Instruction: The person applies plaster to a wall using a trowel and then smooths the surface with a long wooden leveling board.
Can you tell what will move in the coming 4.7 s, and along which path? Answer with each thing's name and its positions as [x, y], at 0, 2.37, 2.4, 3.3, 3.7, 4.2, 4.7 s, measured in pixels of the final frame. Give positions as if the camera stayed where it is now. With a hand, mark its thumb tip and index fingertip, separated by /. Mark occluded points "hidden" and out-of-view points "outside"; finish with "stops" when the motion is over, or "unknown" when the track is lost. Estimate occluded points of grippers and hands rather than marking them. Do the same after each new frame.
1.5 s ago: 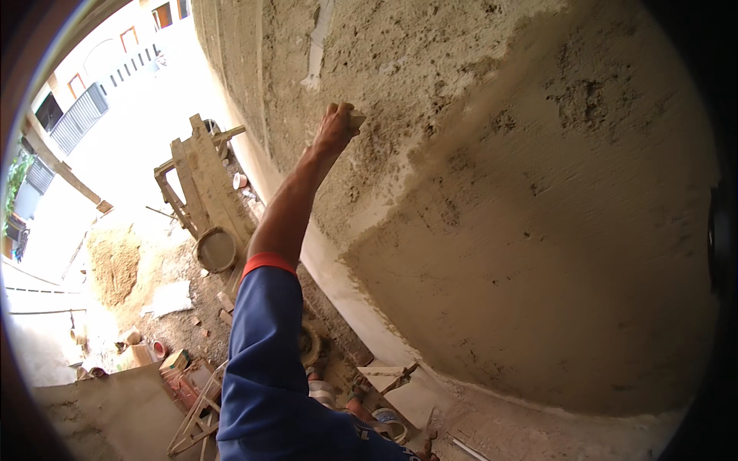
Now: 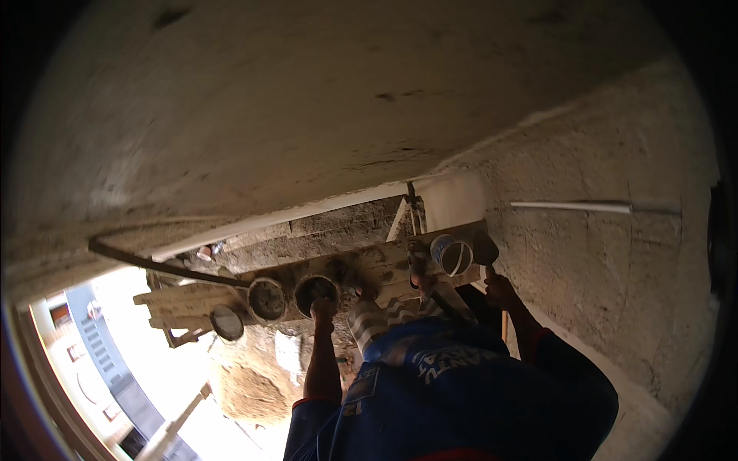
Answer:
metal trowel with wooden handle: [487, 256] [347, 320] [344, 324] [323, 348] [323, 344] [342, 283] [433, 223]
white and blue plastic pail: [451, 255] [370, 265] [368, 268] [350, 292] [350, 289] [362, 277] [437, 242]
left hand: [327, 299]/[324, 296] [389, 295]/[380, 297] [389, 297]/[380, 299] [360, 303]/[354, 310] [358, 302]/[351, 310] [372, 303]/[362, 310] [364, 320]/[359, 320]
right hand: [484, 277]/[489, 286] [378, 310]/[367, 302] [375, 313]/[364, 304] [340, 336]/[333, 327] [341, 332]/[337, 324] [371, 301]/[372, 298] [441, 251]/[443, 249]

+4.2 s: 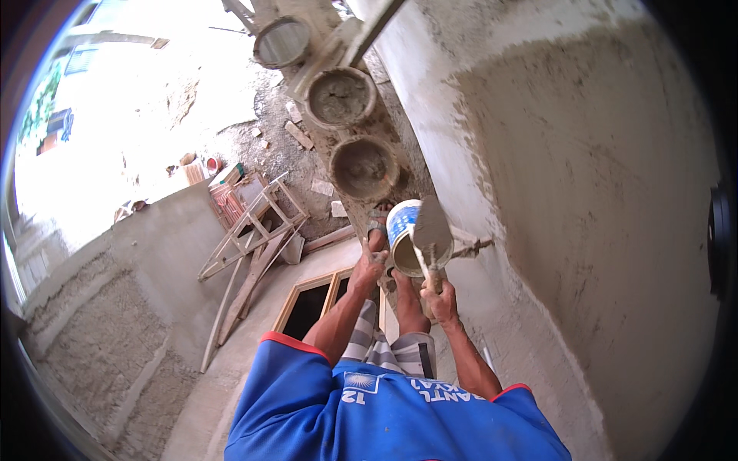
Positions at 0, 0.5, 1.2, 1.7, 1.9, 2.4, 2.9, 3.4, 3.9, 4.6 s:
metal trowel with wooden handle: [432, 240] [488, 305] [460, 339] [462, 346] [459, 341] [459, 338] [383, 169] [374, 166] [374, 183] [362, 162]
white and blue plastic pail: [412, 234] [455, 294] [432, 311] [439, 320] [437, 318] [440, 318] [433, 314] stops
left hand: [381, 253]/[364, 238] [356, 248]/[349, 237] [342, 242]/[337, 229] [340, 236]/[333, 225] [337, 238]/[330, 226] [352, 237]/[342, 227] [358, 201]/[352, 201] [364, 197]/[358, 190] [364, 194]/[357, 188] [356, 186]/[345, 177]
right hand: [424, 290]/[425, 286] [463, 321]/[464, 320] [444, 343]/[441, 344] [448, 347]/[445, 347] [445, 342]/[442, 343] [448, 338]/[449, 338] [400, 197]/[399, 189] [383, 177]/[386, 179] [381, 192]/[385, 191] [381, 173]/[379, 165]

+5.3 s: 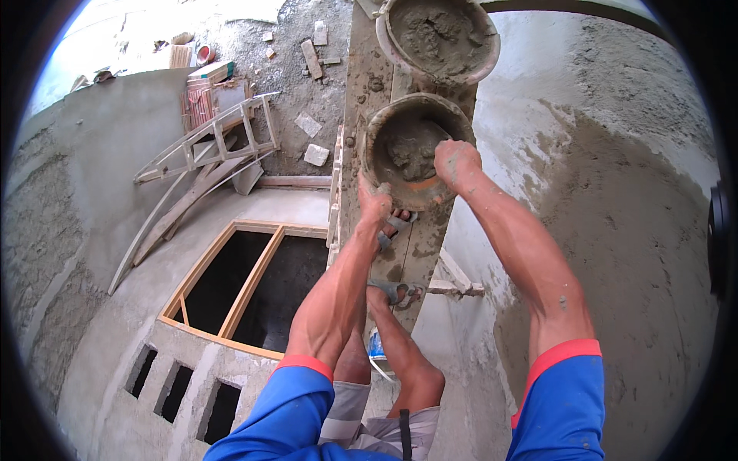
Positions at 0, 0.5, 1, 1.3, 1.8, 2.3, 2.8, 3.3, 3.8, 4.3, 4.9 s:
metal trowel with wooden handle: [438, 138] [434, 182] [394, 180] [406, 177] [423, 159] [460, 132] [422, 175] [448, 134] [440, 134] [426, 166] [431, 148]
left hand: [387, 183]/[374, 163] [369, 190]/[364, 173] [363, 178]/[358, 160] [360, 173]/[357, 156] [370, 171]/[362, 154] [385, 179]/[373, 161] [380, 184]/[372, 168] [376, 181]/[368, 166] [376, 179]/[365, 165] [378, 184]/[371, 169] [386, 180]/[374, 165]
right hand: [450, 167]/[449, 162] [442, 206]/[442, 199] [391, 205]/[392, 195] [405, 213]/[407, 199] [420, 200]/[429, 175] [462, 162]/[466, 149] [433, 201]/[428, 190] [461, 183]/[460, 159] [456, 180]/[457, 175] [442, 202]/[438, 197] [433, 178]/[435, 169]

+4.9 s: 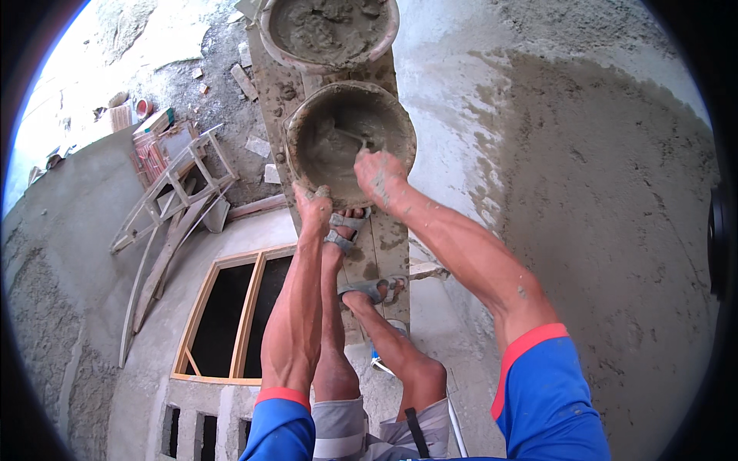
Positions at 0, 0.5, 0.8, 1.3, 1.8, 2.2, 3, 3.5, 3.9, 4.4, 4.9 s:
metal trowel with wooden handle: [356, 139] [353, 120] [344, 162] [359, 125] [347, 162] [353, 162] [355, 161] [354, 165] [374, 124] [369, 167] [377, 13]
right hand: [367, 169]/[367, 160] [384, 155]/[386, 155] [367, 199]/[366, 195] [374, 166]/[372, 159] [381, 192]/[371, 179] [350, 202]/[353, 197] [355, 201]/[353, 197] [365, 198]/[364, 196] [380, 153]/[381, 151] [404, 198]/[392, 180] [397, 28]/[407, 24]

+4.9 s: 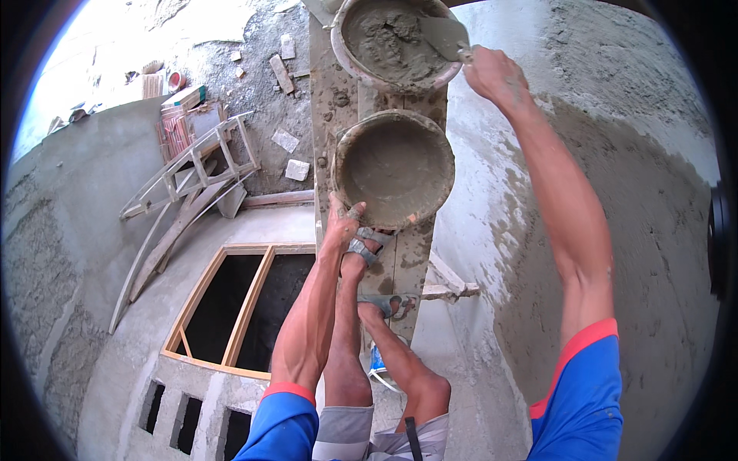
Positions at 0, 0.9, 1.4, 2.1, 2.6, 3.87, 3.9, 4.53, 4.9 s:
metal trowel with wooden handle: [450, 43] [404, 70] [436, 81] [422, 175] [454, 157] [406, 57] [408, 58] [424, 161] [436, 141]
left hand: [360, 206]/[348, 188] [362, 207]/[347, 191] [365, 208]/[350, 187] [374, 207]/[356, 184] [367, 205]/[352, 183] [369, 205]/[354, 184] [371, 205]/[357, 183] [376, 198]/[375, 191] [368, 197]/[365, 187]
right hand: [467, 63]/[475, 60] [412, 86]/[414, 83] [467, 133]/[461, 121] [444, 210]/[439, 183] [478, 186]/[464, 164] [433, 88]/[432, 75] [436, 90]/[436, 78] [464, 203]/[457, 177] [460, 176]/[454, 166]

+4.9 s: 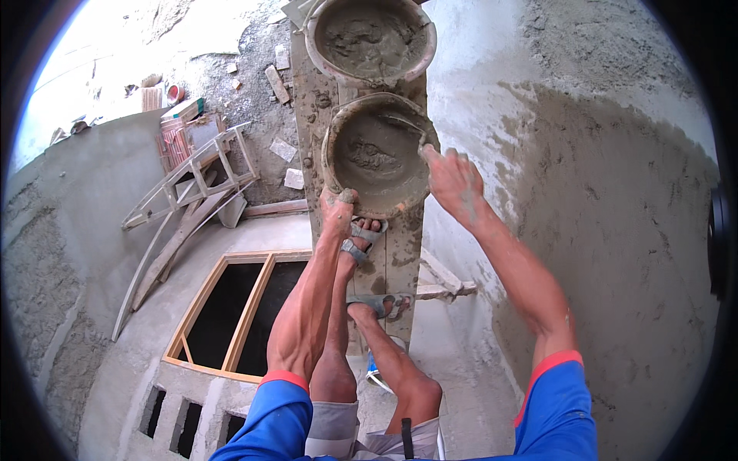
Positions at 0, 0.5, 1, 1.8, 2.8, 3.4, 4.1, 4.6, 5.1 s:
metal trowel with wooden handle: [415, 131] [391, 185] [386, 155] [432, 254] [519, 421] outside outside outside outside
round mortar-coated bucket: [379, 156] [383, 161] [380, 158] [428, 238] [477, 359] [487, 379] [511, 426] [534, 414] outside
left hand: [353, 191]/[351, 182] [361, 201]/[359, 193] [355, 200]/[351, 189] [384, 265]/[383, 260] [431, 367]/[435, 363] [415, 396]/[439, 387] [459, 442]/[471, 434] [471, 431]/[502, 415] outside
right hand: [441, 164]/[435, 155] [407, 203]/[407, 200] [394, 185]/[395, 180] [412, 289]/[421, 272] [498, 438]/[508, 430] outside outside outside outside

